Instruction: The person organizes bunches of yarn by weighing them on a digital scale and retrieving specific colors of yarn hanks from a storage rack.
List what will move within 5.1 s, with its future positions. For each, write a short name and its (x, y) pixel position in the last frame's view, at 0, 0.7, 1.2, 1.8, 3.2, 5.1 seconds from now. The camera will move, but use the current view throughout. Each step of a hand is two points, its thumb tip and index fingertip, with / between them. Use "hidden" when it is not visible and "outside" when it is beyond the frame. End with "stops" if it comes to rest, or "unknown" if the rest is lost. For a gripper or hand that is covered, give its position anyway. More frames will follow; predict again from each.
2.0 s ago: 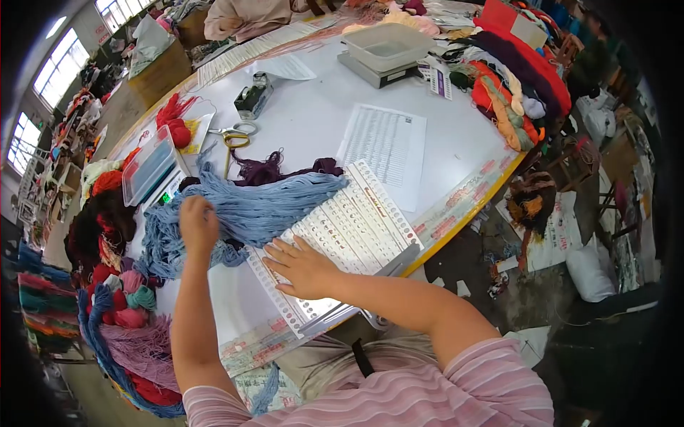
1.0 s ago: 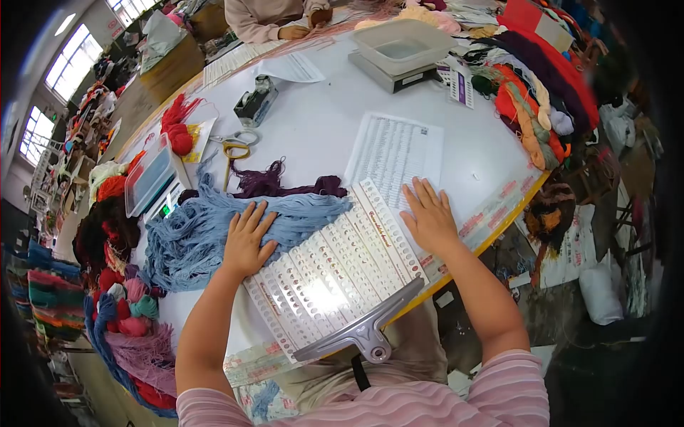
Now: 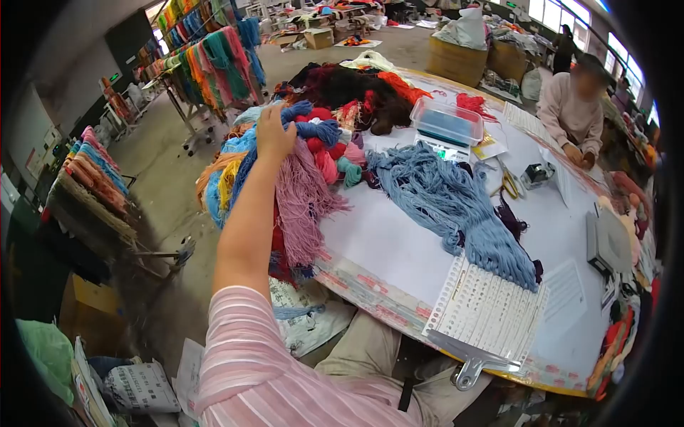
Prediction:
dark blue yarn hank: (294, 120) (354, 216) (432, 341) (437, 349) (445, 342) (234, 152)
left hand: (293, 122)/(283, 103) (366, 213)/(371, 222) (418, 334)/(428, 324) (457, 369)/(467, 360) (486, 366)/(497, 358) (200, 54)/(193, 60)
right hand: outside/(452, 426) (431, 388)/(424, 386) (466, 369)/(475, 352) (470, 385)/(480, 377) (478, 379)/(482, 369) unknown

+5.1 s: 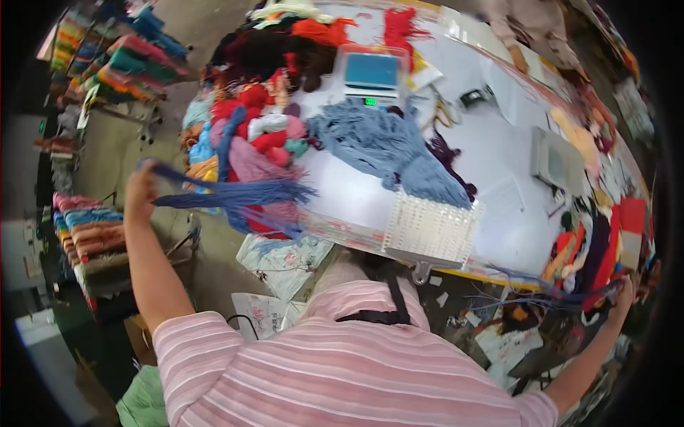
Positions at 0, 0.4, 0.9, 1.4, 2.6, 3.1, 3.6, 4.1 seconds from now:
dark blue yarn hank: (214, 195) (225, 193) (252, 124) (277, 126) (283, 124) (286, 109) (305, 115) (307, 109)
thin bundle of dark blue strands: (566, 294) (582, 142) outside outside outside (364, 15) (382, 71) (382, 72)
left hand: (150, 168)/(149, 177) (181, 190)/(186, 191) (210, 113)/(236, 104) (265, 130)/(282, 128) (277, 127)/(291, 128) (276, 104)/(288, 105) (302, 112)/(314, 114) (310, 113)/(320, 114)

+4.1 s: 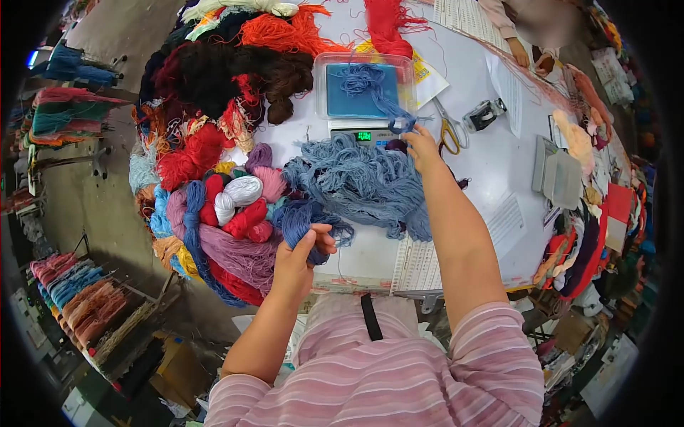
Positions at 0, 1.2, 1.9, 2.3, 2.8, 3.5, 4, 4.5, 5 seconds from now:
dark blue yarn hank: (305, 224) (414, 381) (430, 379) (424, 387) (405, 396) (381, 390) (370, 403) (366, 387) (351, 379)
thin bundle of dark blue strands: (379, 94) (450, 300) (463, 306) (462, 318) (445, 350) (429, 367) hidden hidden hidden
left hand: (312, 233)/(326, 229) (401, 370)/(431, 365) (433, 381)/(444, 356) (429, 383)/(435, 363) (432, 399)/(443, 370) (390, 401)/(414, 382) (362, 395)/(405, 373) (385, 407)/(413, 374) (365, 391)/(394, 363)
right hand: (403, 135)/(413, 125) (435, 371)/(422, 372) (440, 377)/(443, 371) (440, 385)/(443, 378) (432, 393)/(436, 386) (460, 378)/(457, 376) (415, 394)/(416, 384) (398, 386)/(401, 379) (417, 377)/(416, 375)

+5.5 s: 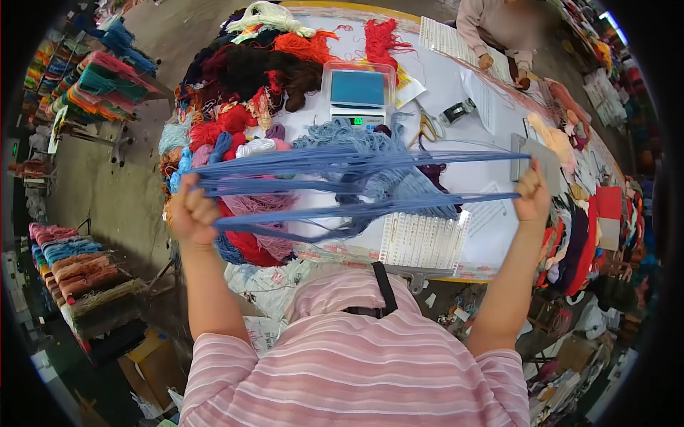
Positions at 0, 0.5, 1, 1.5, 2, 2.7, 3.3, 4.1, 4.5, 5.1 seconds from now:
dark blue yarn hank: (273, 184) (212, 179) (198, 200) (243, 160) (296, 184) (294, 170) (308, 163) (306, 145) (305, 144) (282, 144)
thin bundle of dark blue strands: hidden (510, 190) (544, 247) (580, 226) (530, 81) (368, 38) (371, 89) (356, 79) (333, 101) (324, 105)
left hand: (183, 181)/(190, 187) (130, 151)/(141, 141) (115, 179)/(117, 173) (168, 142)/(188, 120) (277, 167)/(297, 167) (297, 179)/(315, 180) (316, 175)/(330, 175) (309, 137)/(325, 133) (305, 130)/(322, 120) (266, 138)/(275, 140)
right hand: (539, 165)/(534, 158) (590, 199)/(586, 200) (613, 254)/(613, 257) (603, 222)/(607, 217) (595, 44)/(570, 17) (377, 3)/(383, 11) (396, 112)/(397, 117) (359, 101)/(357, 108) (317, 138)/(320, 142) (342, 109)/(337, 113)

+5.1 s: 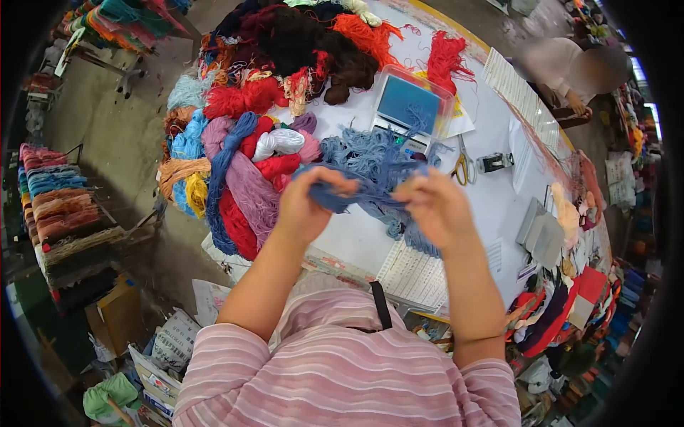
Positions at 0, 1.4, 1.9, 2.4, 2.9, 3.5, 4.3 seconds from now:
dark blue yarn hank: (337, 190) (435, 175) (435, 164) (320, 169) (310, 171) (293, 176) (339, 186)
thin bundle of dark blue strands: (404, 160) (510, 122) (520, 158) (563, 132) (550, 85) (532, 45) (421, 115)
left hand: (315, 168)/(328, 178) (502, 201)/(500, 182) (497, 185)/(496, 183) (275, 144)/(285, 140) unknown
right hand: (425, 178)/(417, 179) (550, 120)/(524, 108) (531, 145)/(514, 146) unknown

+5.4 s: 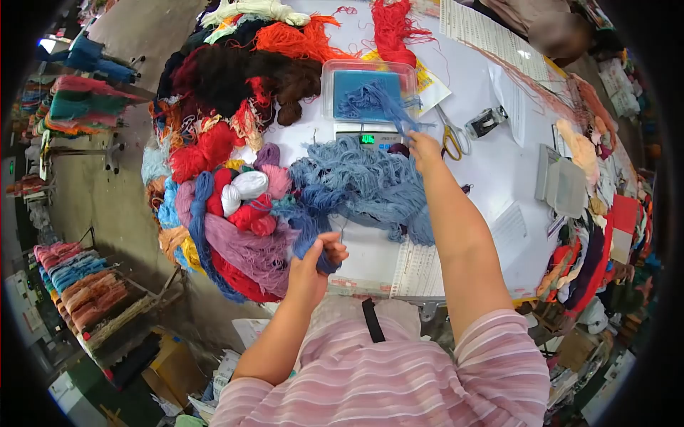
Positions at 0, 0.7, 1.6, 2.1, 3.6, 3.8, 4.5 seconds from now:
dark blue yarn hank: (310, 235) (316, 401) (340, 379) (353, 370) (214, 317) (258, 334) (309, 241)
thin bundle of dark blue strands: (383, 105) (387, 341) (387, 351) hidden (604, 246) (617, 196) (360, 90)
left hand: (317, 241)/(334, 236) (280, 366)/(298, 387) (310, 382)/(361, 349) (339, 395)/(399, 336) (141, 305)/(143, 281) (195, 315)/(210, 313) (271, 240)/(286, 238)
right hand: (409, 133)/(409, 131) (398, 362)/(396, 362) (393, 373)/(396, 359) (372, 369)/(379, 358) (654, 206)/(644, 198) unknown

